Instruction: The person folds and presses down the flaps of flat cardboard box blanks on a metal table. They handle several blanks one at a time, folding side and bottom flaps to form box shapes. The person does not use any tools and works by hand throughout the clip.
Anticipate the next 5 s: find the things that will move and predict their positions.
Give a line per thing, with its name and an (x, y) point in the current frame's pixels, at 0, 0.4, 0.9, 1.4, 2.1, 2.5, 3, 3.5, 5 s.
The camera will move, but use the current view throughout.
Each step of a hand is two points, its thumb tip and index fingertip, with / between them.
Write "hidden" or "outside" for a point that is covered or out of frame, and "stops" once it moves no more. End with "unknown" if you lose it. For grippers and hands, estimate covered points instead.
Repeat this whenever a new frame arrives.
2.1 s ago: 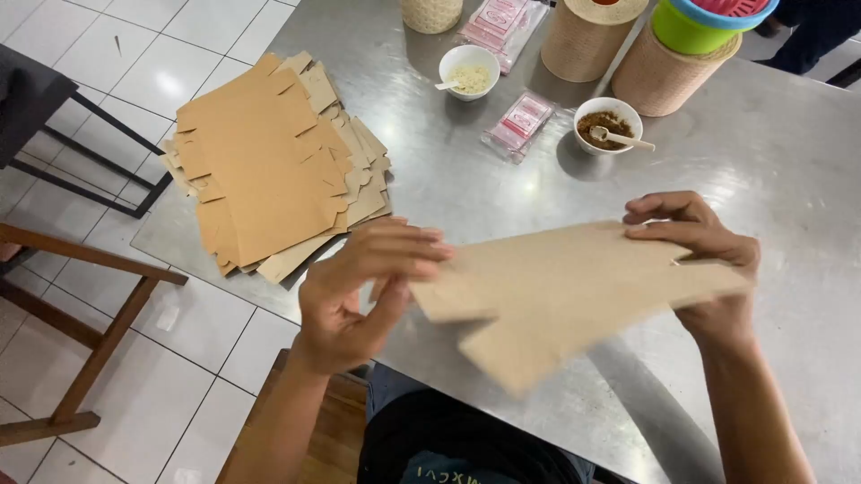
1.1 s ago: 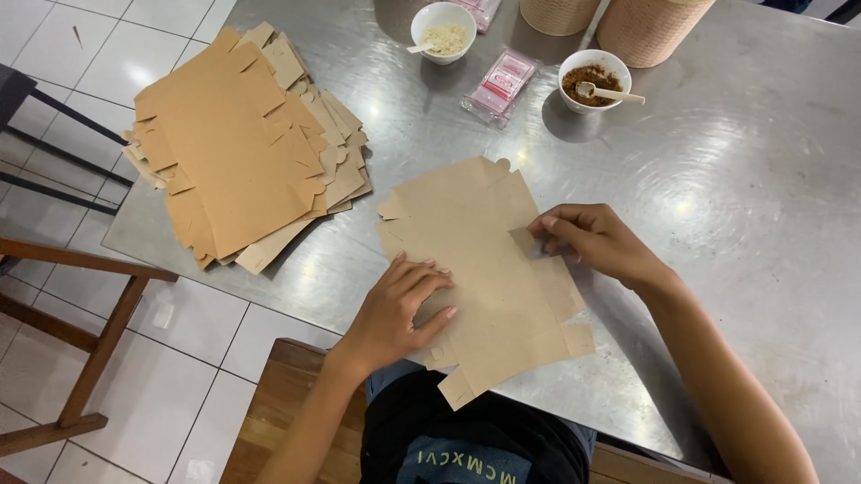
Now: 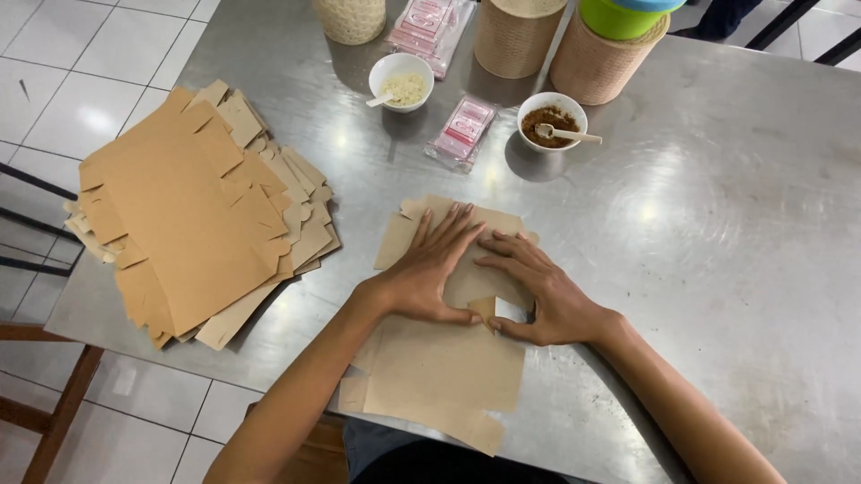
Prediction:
brown cardboard box blank: (441, 323) (441, 321) (442, 318) (440, 319) (440, 320) (440, 320) (440, 319) (440, 318) (492, 319)
left hand: (483, 327)/(486, 228) (487, 297)/(486, 232) (484, 308)/(485, 235) (478, 307)/(486, 235) (479, 307)/(487, 235) (479, 307)/(487, 234) (480, 307)/(488, 233) (479, 308)/(487, 234) (450, 302)/(452, 284)
right hand: (492, 326)/(474, 263) (490, 298)/(477, 261) (491, 293)/(477, 264) (489, 328)/(475, 266) (491, 295)/(475, 265) (486, 331)/(476, 263) (487, 309)/(476, 261) (488, 309)/(477, 261) (514, 270)/(503, 260)

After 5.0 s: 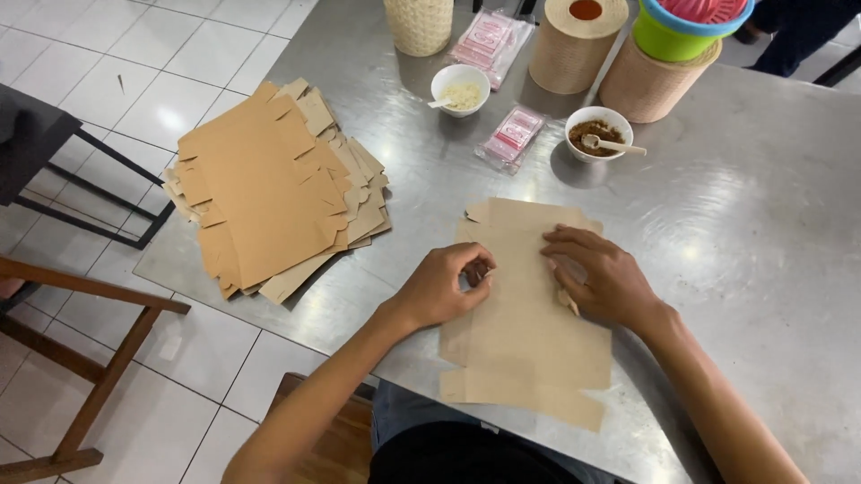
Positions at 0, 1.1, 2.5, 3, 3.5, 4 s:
brown cardboard box blank: (527, 307) (553, 295) (551, 285) (551, 292) stops
left hand: (490, 285)/(493, 268) (505, 280)/(529, 232) (506, 284)/(525, 232) (504, 294)/(530, 232) (514, 265)/(527, 231) (510, 274)/(529, 230)
right hand: (552, 264)/(542, 254) (533, 287)/(521, 280) (531, 283)/(512, 272) (537, 284)/(520, 277) stops

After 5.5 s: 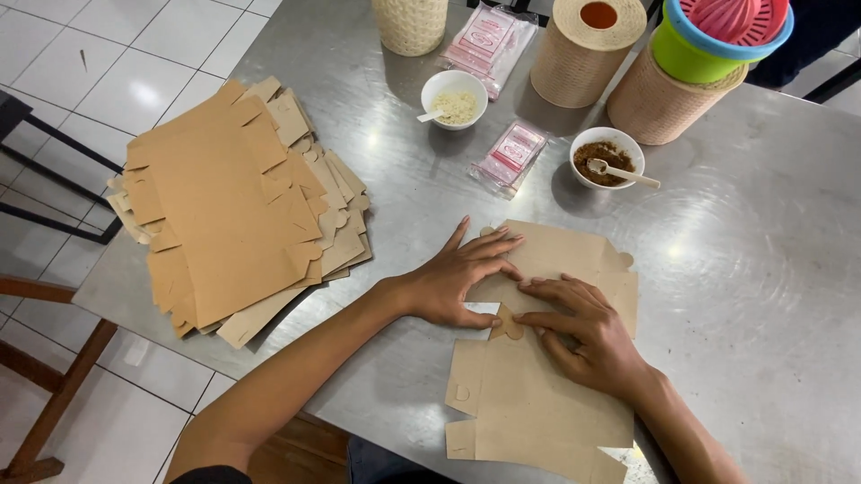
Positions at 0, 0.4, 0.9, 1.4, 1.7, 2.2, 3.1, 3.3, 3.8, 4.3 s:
brown cardboard box blank: (549, 347) (546, 342) (545, 343) (579, 335) (564, 327) (528, 325) (516, 324) stops
left hand: (500, 329)/(520, 280) (500, 322)/(511, 299) (489, 322)/(500, 310) (482, 261)/(475, 252) (471, 296)/(466, 293) (492, 274)/(495, 244) (524, 369)/(551, 307) (523, 370)/(548, 311) stops
right hand: (542, 328)/(519, 322) (574, 321)/(538, 308) (620, 351)/(597, 341) (653, 293)/(646, 301) (613, 285)/(615, 300) (618, 274)/(606, 321) (555, 316)/(553, 284) (556, 307)/(554, 283) (555, 308)/(550, 279) (558, 331)/(556, 260)

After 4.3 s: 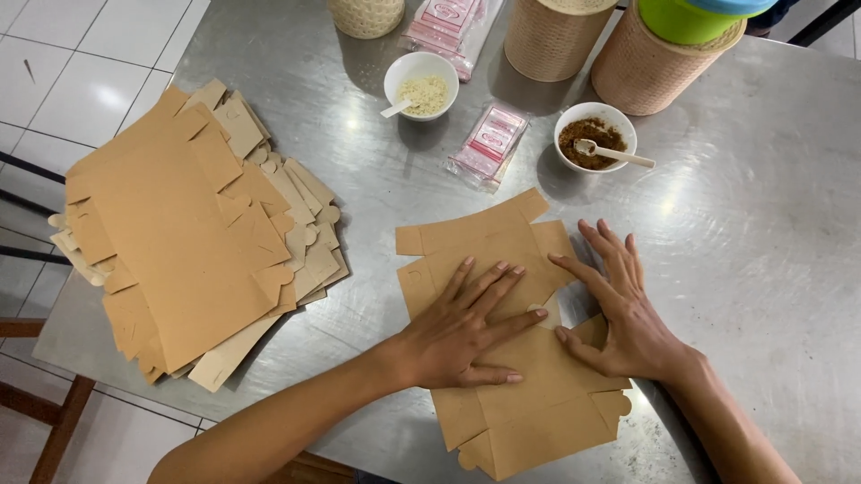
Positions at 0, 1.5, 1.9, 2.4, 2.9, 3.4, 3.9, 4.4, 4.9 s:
left hand: (520, 382)/(542, 315) (520, 379)/(542, 312) (519, 378)/(541, 313) (520, 378)/(542, 313) (520, 378)/(543, 313) (414, 332)/(444, 240) (431, 366)/(463, 239) (428, 361)/(422, 344) (424, 358)/(439, 345)
right hand: (556, 333)/(548, 258) (558, 310)/(553, 250) (561, 326)/(551, 253) (555, 292)/(554, 251) (550, 316)/(553, 254) (552, 306)/(551, 259) (551, 306)/(549, 260) (552, 307)/(550, 260) (543, 325)/(535, 278)

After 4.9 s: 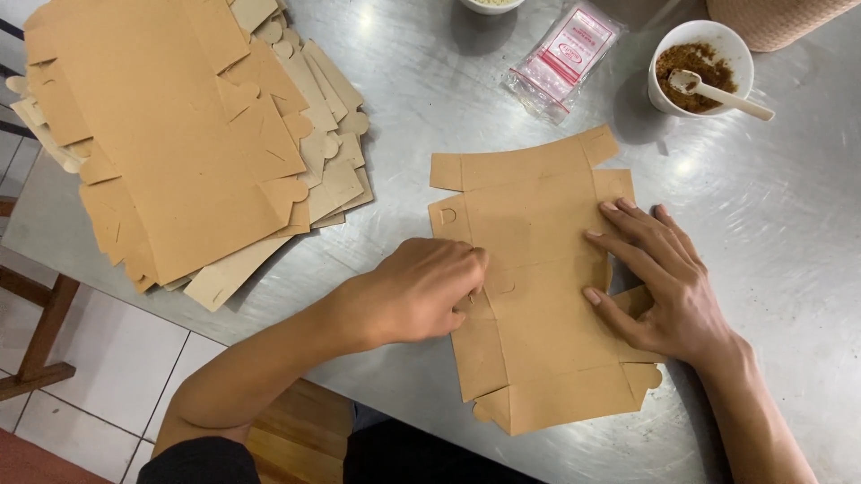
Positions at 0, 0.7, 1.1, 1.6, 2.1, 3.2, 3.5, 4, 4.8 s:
brown cardboard box blank: (541, 282) (545, 286) (545, 286) (546, 295) (547, 298) stops
left hand: (446, 304)/(465, 293) (456, 312)/(474, 300) (473, 319)/(505, 306) (482, 303)/(511, 290) (497, 305)/(528, 199) (488, 285)/(536, 203) (500, 305)/(535, 197) (503, 322)/(535, 197) (490, 296)/(537, 194)
right hand: (588, 288)/(592, 235) (588, 286)/(592, 237) (587, 287)/(592, 236) (587, 287)/(591, 249) (536, 343)/(514, 303) (533, 337)/(509, 308) stops

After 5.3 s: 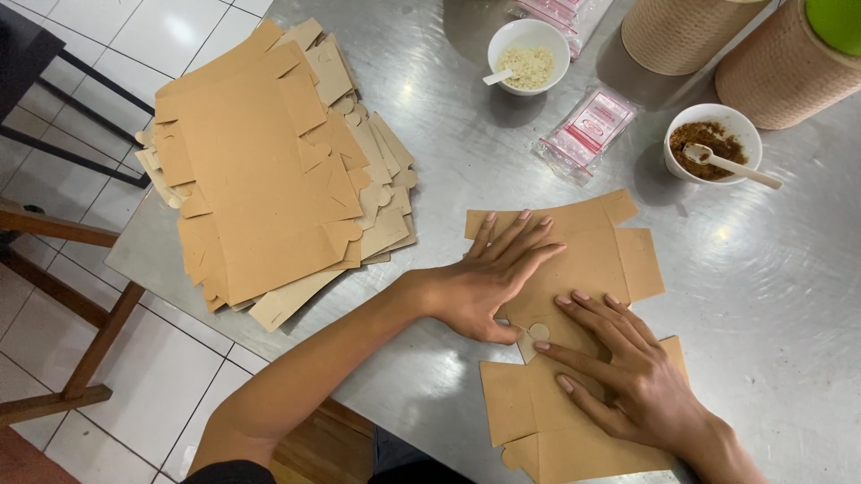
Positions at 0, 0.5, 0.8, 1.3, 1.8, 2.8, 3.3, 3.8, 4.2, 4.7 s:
brown cardboard box blank: (579, 342) (578, 342) (578, 343) (577, 344) (574, 343) (586, 346) (586, 344) (585, 350) (585, 350) (595, 368)
left hand: (521, 342)/(564, 248) (528, 360)/(563, 248) (529, 358)/(564, 248) (520, 341)/(567, 247) (529, 360)/(564, 246) (524, 329)/(571, 251) (533, 352)/(564, 244) (538, 371)/(563, 253) (521, 333)/(546, 281) (518, 351)/(532, 348)
right hand: (561, 377)/(538, 346) (561, 376)/(538, 345) (560, 377)/(539, 347) (561, 377)/(537, 346) (559, 379)/(536, 347) (568, 375)/(547, 346) (566, 374)/(547, 348) (572, 381)/(554, 360) (658, 336)/(626, 300) (674, 356)/(661, 335)

